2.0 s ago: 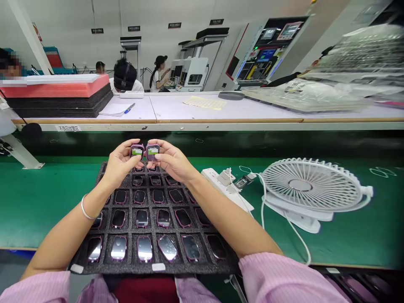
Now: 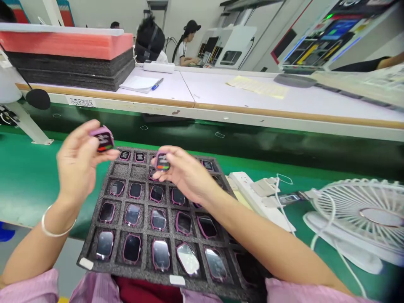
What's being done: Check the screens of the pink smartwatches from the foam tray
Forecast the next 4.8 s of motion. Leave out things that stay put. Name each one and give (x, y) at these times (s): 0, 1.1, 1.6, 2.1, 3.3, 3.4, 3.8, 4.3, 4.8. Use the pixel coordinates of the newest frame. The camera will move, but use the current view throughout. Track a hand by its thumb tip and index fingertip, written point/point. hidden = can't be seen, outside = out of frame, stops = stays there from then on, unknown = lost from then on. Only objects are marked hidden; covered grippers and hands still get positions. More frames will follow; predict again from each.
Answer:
pink smartwatch: (102, 140) hidden (119, 168) stops
pink smartwatch: (163, 162) (138, 168) (138, 168) hidden hidden hidden hidden hidden hidden
pink smartwatch: (153, 174) (153, 174) (153, 174) hidden (168, 150) stops
pink smartwatch: (175, 177) (175, 177) (175, 177) hidden (185, 155) (186, 155) (190, 153) (192, 153) (194, 153)
left hand: (100, 139)/(99, 129) (91, 159)/(122, 157) unknown
right hand: (165, 157)/(162, 153) (138, 176)/(139, 160) (165, 179)/(160, 165) (188, 164)/(182, 157) (186, 158)/(177, 151) (186, 161)/(177, 152) (191, 160)/(181, 149) (196, 159)/(183, 149) (198, 159)/(184, 148)

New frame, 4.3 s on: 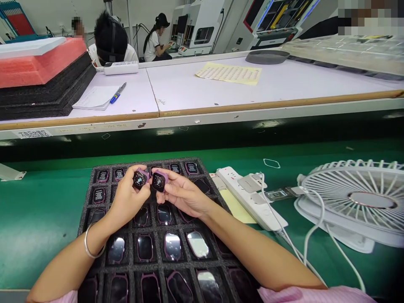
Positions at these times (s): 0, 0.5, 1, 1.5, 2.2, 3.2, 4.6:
pink smartwatch: (140, 178) (140, 178) (140, 178) (141, 178) (141, 178) (148, 178) (137, 176)
right hand: (165, 187)/(153, 171) (167, 187)/(154, 170) (166, 187)/(154, 172) (166, 187)/(153, 172) (166, 187)/(154, 172) (165, 183)/(161, 168) (165, 183)/(154, 167)

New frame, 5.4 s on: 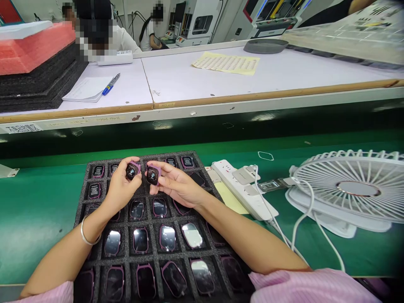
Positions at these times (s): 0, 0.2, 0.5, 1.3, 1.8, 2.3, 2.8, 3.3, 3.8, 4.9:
pink smartwatch: (133, 171) (133, 171) (133, 170) (134, 171) (135, 171) (141, 170) (143, 173) (134, 168) (132, 170) (125, 171)
left hand: (141, 175)/(139, 160) (142, 175)/(139, 160) (142, 175)/(139, 159) (142, 175)/(140, 161) (143, 175)/(141, 161) (142, 168)/(140, 158) (143, 175)/(142, 164) (143, 173)/(137, 159) (142, 174)/(137, 160) (135, 176)/(130, 160)
right hand: (158, 180)/(149, 164) (158, 179)/(147, 164) (158, 179)/(148, 164) (159, 179)/(148, 164) (159, 181)/(147, 165) (158, 170)/(153, 160) (157, 178)/(153, 164) (159, 169)/(152, 159) (159, 175)/(151, 161) (153, 180)/(146, 164)

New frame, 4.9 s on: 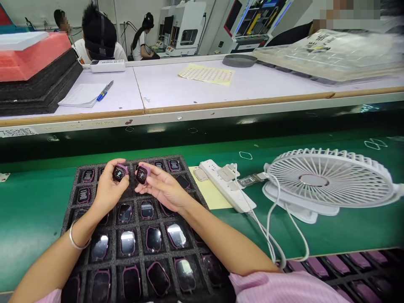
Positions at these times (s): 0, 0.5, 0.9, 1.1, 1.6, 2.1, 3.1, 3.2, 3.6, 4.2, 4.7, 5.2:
pink smartwatch: (119, 173) (121, 173) (122, 173) (122, 174) (127, 171) (128, 174) (124, 176) (125, 176) (126, 176) (128, 179) (129, 181) (124, 176)
pink smartwatch: (142, 174) (143, 173) (141, 172) (140, 172) (144, 170) (144, 170) (137, 176) (138, 179) (138, 181) (136, 182) (137, 180) (138, 176)
left hand: (129, 176)/(124, 162) (129, 176)/(126, 163) (128, 175)/(127, 164) (129, 176)/(127, 165) (133, 175)/(132, 162) (135, 176)/(132, 165) (131, 179)/(128, 168) (131, 180)/(128, 169) (133, 182)/(129, 171) (135, 184)/(132, 174) (134, 185)/(133, 174) (130, 178)/(129, 168)
right hand: (145, 179)/(139, 165) (147, 177)/(140, 165) (144, 173)/(138, 163) (144, 175)/(137, 165) (150, 172)/(143, 158) (150, 170)/(142, 161) (141, 176)/(136, 169) (139, 178)/(136, 171) (137, 181)/(135, 174) (136, 181)/(134, 173) (138, 179)/(135, 172) (143, 178)/(137, 168)

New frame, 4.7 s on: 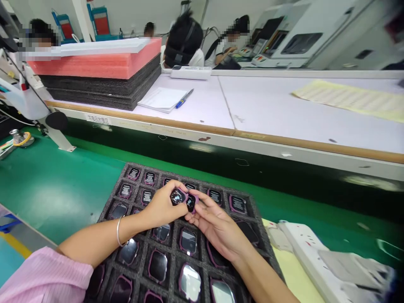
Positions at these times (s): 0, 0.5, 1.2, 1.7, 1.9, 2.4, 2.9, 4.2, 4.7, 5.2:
pink smartwatch: (178, 197) (175, 189) (175, 191) (175, 188) (175, 189) (175, 189) (176, 189) (182, 188) (187, 192) (189, 194)
pink smartwatch: (191, 202) (197, 199) (197, 201) (201, 202) (202, 200) (204, 202) (203, 201) (204, 194) (209, 199) (209, 200)
left hand: (183, 205)/(186, 191) (182, 195)/(183, 183) (182, 196)/(184, 184) (181, 194)/(182, 182) (182, 194)/(182, 181) (181, 195)/(183, 182) (183, 195)/(185, 182) (193, 190)/(184, 178) (192, 195)/(188, 182) (190, 201)/(189, 185)
right hand: (195, 202)/(189, 190) (205, 205)/(196, 188) (206, 208)/(197, 192) (211, 209)/(200, 192) (211, 207)/(200, 190) (213, 207)/(202, 192) (211, 208)/(201, 191) (213, 198)/(203, 182) (207, 208)/(205, 188) (207, 205)/(204, 189)

